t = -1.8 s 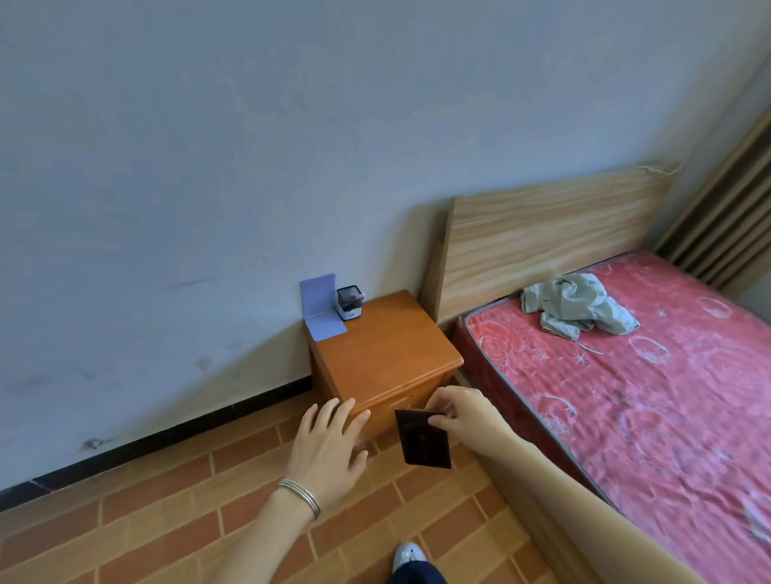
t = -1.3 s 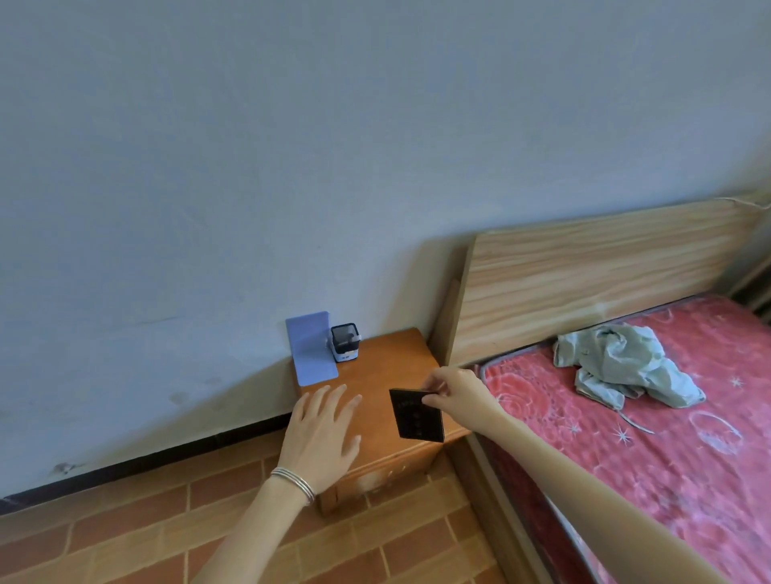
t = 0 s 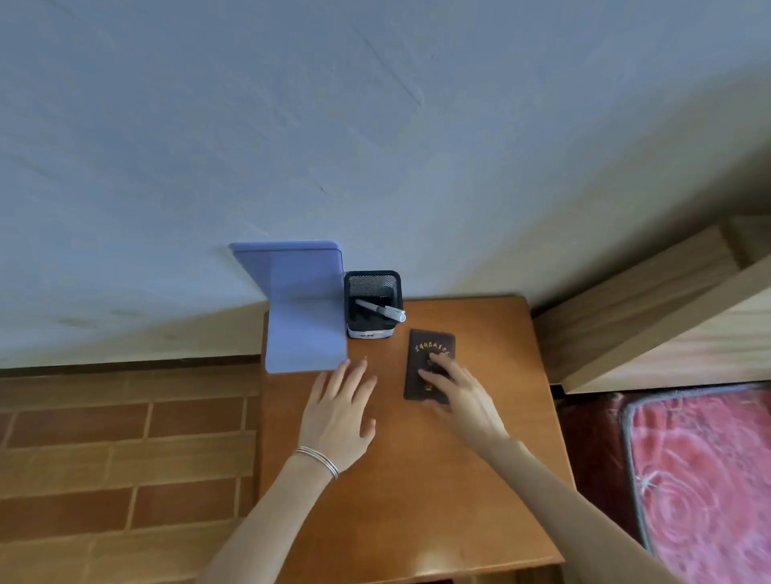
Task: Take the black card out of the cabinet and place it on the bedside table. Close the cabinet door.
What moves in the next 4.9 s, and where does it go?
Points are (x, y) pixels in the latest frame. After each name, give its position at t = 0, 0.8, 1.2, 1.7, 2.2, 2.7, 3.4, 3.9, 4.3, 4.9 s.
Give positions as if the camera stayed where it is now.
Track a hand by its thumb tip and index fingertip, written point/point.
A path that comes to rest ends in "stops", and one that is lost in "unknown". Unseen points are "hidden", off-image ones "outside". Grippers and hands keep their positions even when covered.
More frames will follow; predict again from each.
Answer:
black card with gold lettering: (429, 365) (416, 326) (415, 324) hidden hidden hidden hidden hidden hidden hidden
left hand: (370, 437)/(367, 392) (373, 407)/(367, 370) (375, 397)/(369, 354) unknown
right hand: (430, 403)/(423, 373) (410, 359)/(406, 330) (426, 366)/(422, 329) (369, 417)/(296, 254) unknown

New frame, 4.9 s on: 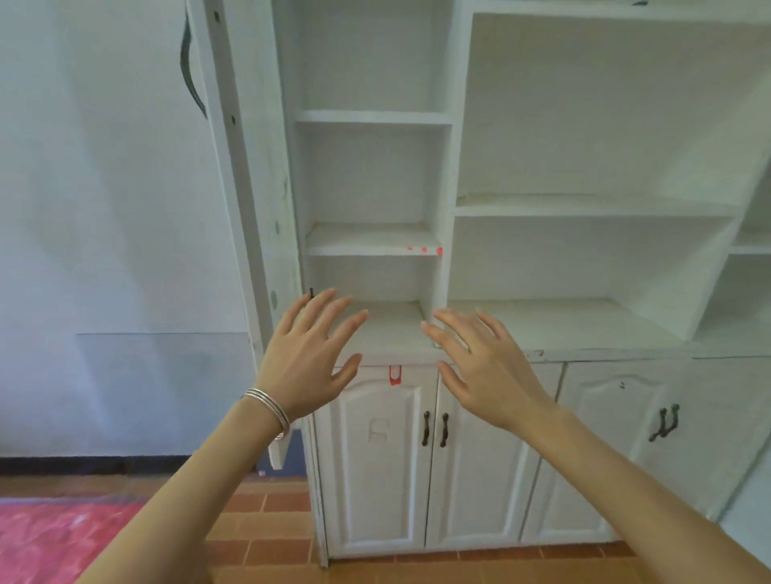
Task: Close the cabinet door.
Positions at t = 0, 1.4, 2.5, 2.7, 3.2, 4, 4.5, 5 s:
white glass cabinet door with scattered stickers: (251, 181) (282, 191) (398, 171) (397, 172) (404, 179) hidden hidden hidden
left hand: (359, 354)/(356, 318) (351, 327)/(373, 316) (464, 270)/(472, 260) (462, 268)/(467, 261) (461, 261)/(455, 260) (612, 371)/(612, 365) outside outside
right hand: (443, 358)/(430, 324) (427, 343)/(428, 325) (526, 305)/(520, 294) (521, 298)/(516, 288) (502, 298)/(499, 290) (664, 393)/(671, 378) outside outside

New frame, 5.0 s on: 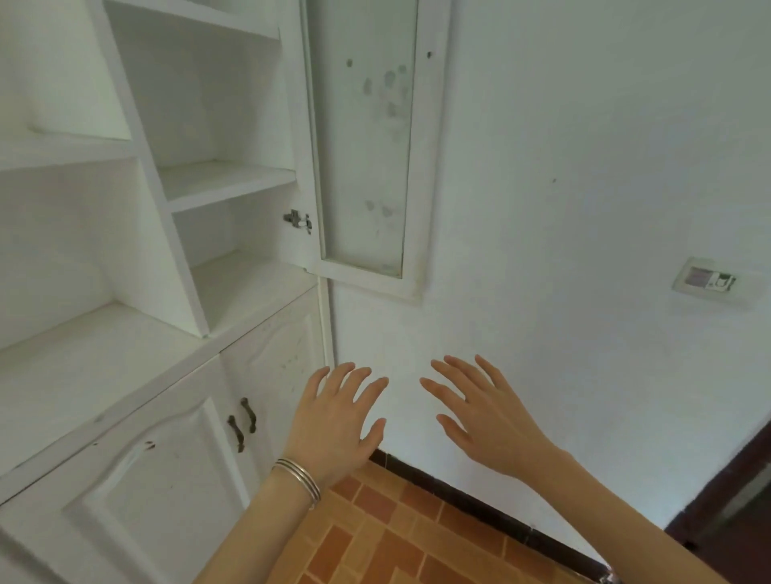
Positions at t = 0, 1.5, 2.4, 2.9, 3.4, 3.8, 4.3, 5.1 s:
white glass cabinet door with clustered cartoon stickers: (367, 120) (375, 110) (272, 108) (257, 105) (241, 106) (238, 106) stops
left hand: (381, 420)/(376, 391) (385, 231)/(375, 222) (189, 249)/(172, 238) (102, 210)/(79, 183) (80, 196)/(62, 142) (83, 189)/(62, 139) (90, 179)/(64, 141) (93, 176)/(66, 142)
right hand: (440, 412)/(429, 384) (425, 210)/(421, 178) (287, 250)/(267, 239) (213, 247)/(197, 242) (174, 243)/(167, 244) (158, 242)/(151, 239) (152, 242)/(148, 236) (151, 238)/(140, 232)

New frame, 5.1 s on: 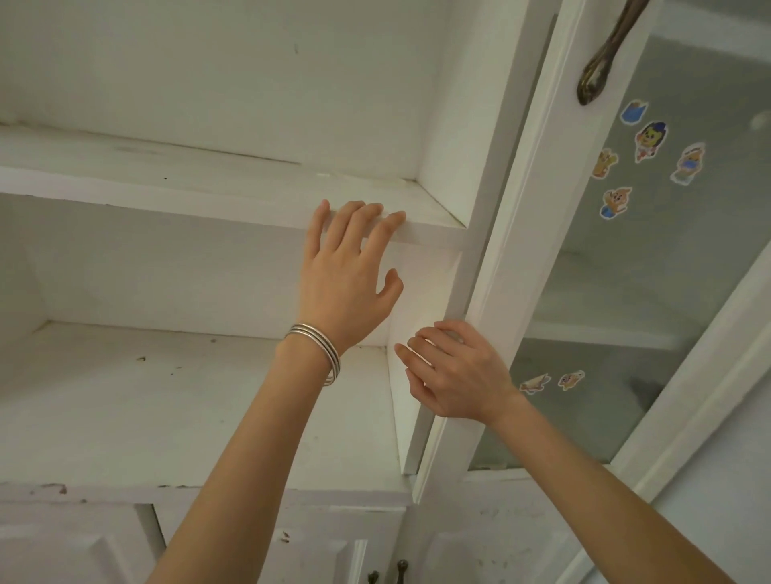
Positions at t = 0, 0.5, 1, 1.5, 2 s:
right hand: (409, 357)/(405, 340) (404, 363)/(406, 339) (406, 351)/(407, 330) (404, 343)/(407, 325) (411, 345)/(427, 344)

